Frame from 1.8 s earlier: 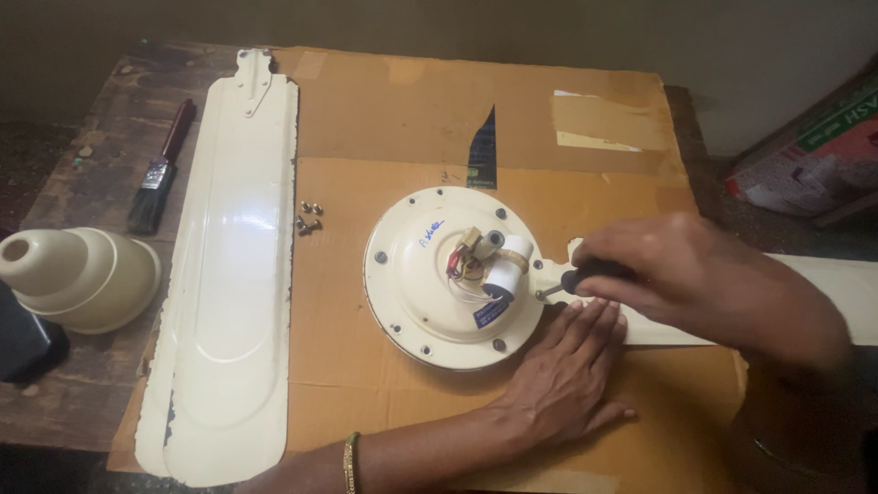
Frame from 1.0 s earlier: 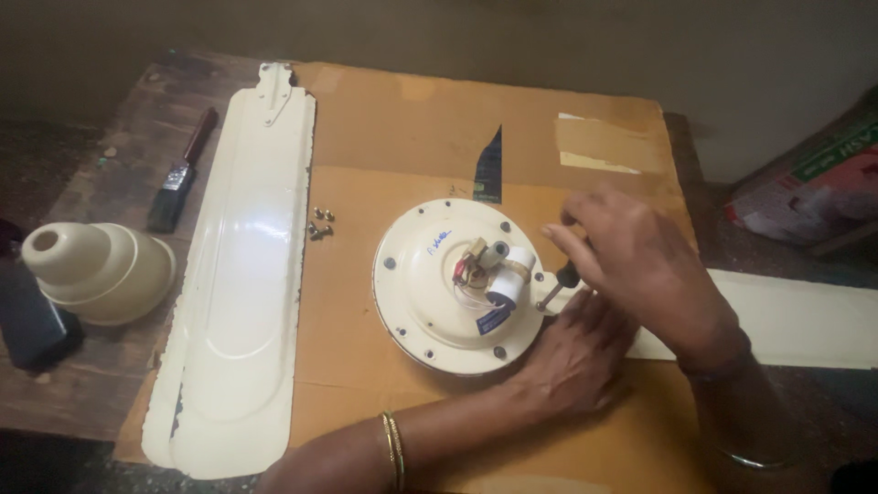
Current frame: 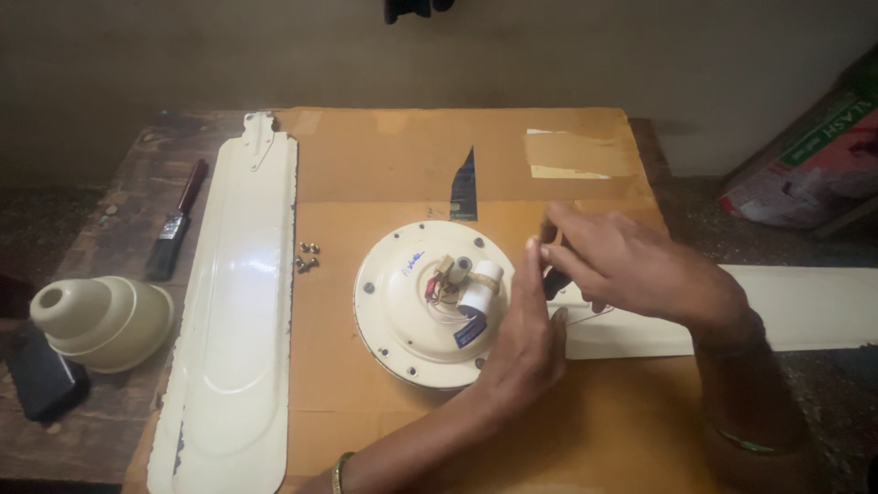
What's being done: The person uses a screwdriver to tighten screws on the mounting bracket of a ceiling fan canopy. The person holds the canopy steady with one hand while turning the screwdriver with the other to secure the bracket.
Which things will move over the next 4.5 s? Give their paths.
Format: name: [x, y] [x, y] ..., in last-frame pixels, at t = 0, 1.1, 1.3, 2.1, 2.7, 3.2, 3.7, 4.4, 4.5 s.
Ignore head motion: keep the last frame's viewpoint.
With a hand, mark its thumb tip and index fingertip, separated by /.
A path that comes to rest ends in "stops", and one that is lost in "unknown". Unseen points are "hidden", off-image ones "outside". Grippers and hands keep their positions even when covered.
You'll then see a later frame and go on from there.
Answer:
left hand: [563, 309]/[530, 246] [549, 322]/[557, 269] [550, 324]/[557, 269] [546, 321]/[559, 271] [550, 321]/[561, 273] [549, 317]/[561, 273] stops
right hand: [542, 251]/[554, 236] [580, 289]/[566, 246] [582, 287]/[577, 258] [576, 291]/[559, 261] [588, 290]/[583, 253] [572, 294]/[565, 255] [573, 292]/[586, 252] [580, 287]/[573, 245] [598, 289]/[603, 248]

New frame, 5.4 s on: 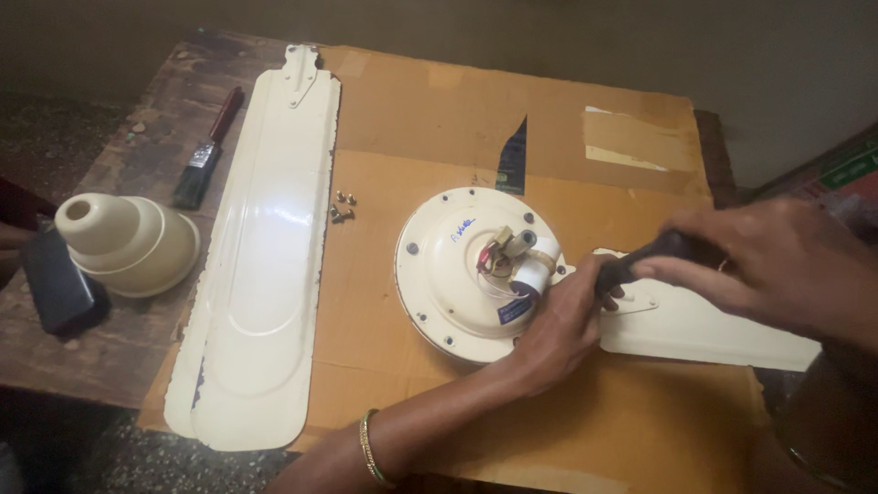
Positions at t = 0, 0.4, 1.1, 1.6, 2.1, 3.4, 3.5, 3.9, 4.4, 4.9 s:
left hand: [597, 298]/[616, 265] [602, 292]/[613, 273] [600, 298]/[611, 278] [602, 296]/[609, 279] stops
right hand: [665, 279]/[683, 254] [676, 277]/[691, 252] [661, 284]/[669, 250] [653, 280]/[644, 257] [657, 282]/[653, 241] [658, 280]/[657, 243] [658, 282]/[646, 244] [659, 278]/[642, 234] [671, 279]/[678, 231] [663, 279]/[670, 240]

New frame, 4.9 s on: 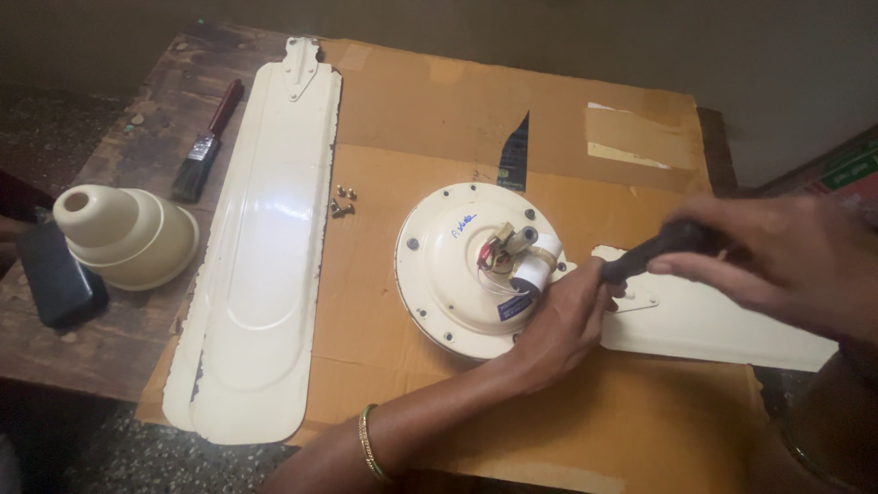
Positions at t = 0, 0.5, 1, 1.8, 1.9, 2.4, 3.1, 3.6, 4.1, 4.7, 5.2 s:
right hand: [664, 273]/[672, 234] [661, 269]/[641, 228] [664, 273]/[667, 224] [661, 284]/[674, 238] [677, 282]/[700, 258] [665, 269]/[673, 232] [659, 276]/[672, 221] [687, 275]/[707, 247] [659, 269]/[660, 233] [661, 274]/[664, 223] [677, 274]/[691, 240]

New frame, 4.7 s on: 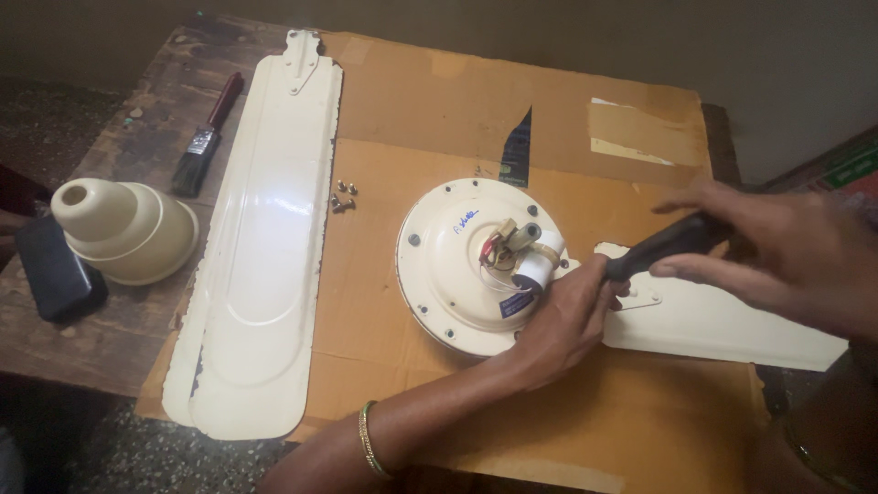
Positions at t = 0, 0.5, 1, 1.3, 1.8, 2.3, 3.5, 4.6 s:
right hand: [664, 272]/[668, 220] [680, 272]/[694, 238] [667, 264]/[682, 231] [662, 275]/[679, 221] [684, 270]/[695, 228] [672, 261]/[663, 209] [667, 261]/[662, 234] [685, 269]/[662, 243]

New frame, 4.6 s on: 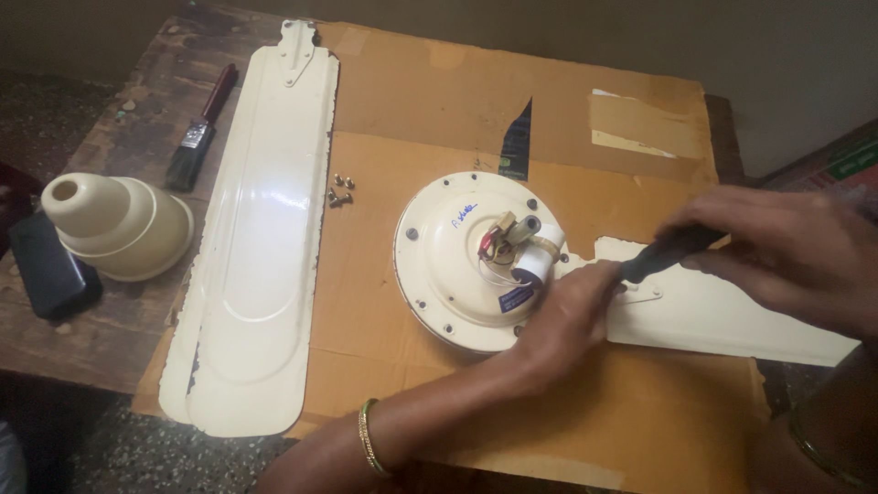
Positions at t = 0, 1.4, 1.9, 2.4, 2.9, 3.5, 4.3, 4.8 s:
black-handled screwdriver: [652, 258] [666, 246] [652, 259] [644, 255] stops
left hand: [610, 291]/[622, 278] [601, 287]/[637, 244] [580, 281]/[593, 238] [574, 286]/[574, 268] [573, 275]/[578, 260] [577, 274]/[576, 271] stops
right hand: [690, 263]/[666, 236] [687, 261]/[687, 219] [677, 280]/[676, 234] [676, 270]/[664, 229] [679, 260]/[668, 225] [677, 268]/[669, 226] [678, 258]/[681, 222] [697, 257]/[705, 240]

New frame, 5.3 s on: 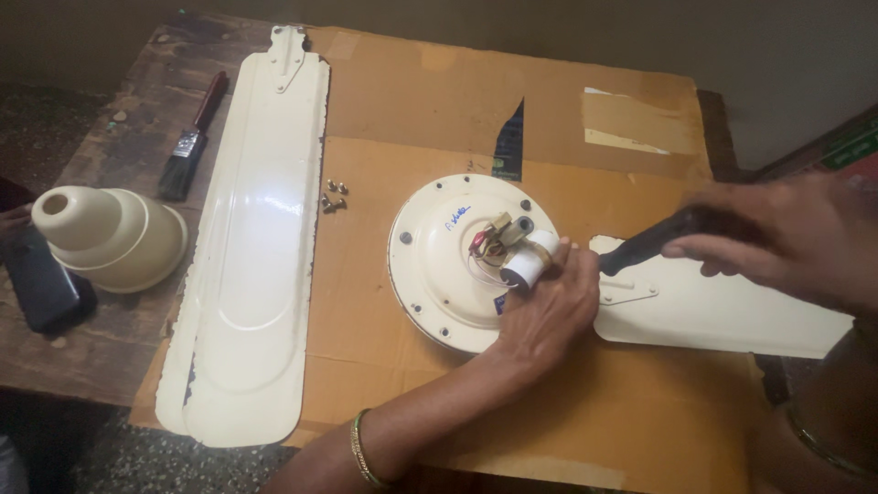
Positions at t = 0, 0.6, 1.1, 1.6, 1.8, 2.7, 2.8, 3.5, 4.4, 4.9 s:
left hand: [578, 271]/[575, 267] [579, 272]/[576, 268] [578, 271]/[575, 269] [579, 270]/[575, 270] [579, 270]/[575, 268] [580, 270]/[577, 265] [580, 271]/[578, 267] [579, 267]/[574, 268] [588, 276]/[579, 273] [597, 276]/[582, 272]
right hand: [685, 254]/[698, 233] [670, 257]/[673, 212] [693, 258]/[720, 245] [685, 256]/[701, 242] [674, 256]/[684, 222] [673, 256]/[678, 215] [685, 254]/[690, 227] [662, 252]/[650, 204] [662, 223]/[665, 218] [647, 227]/[641, 238]

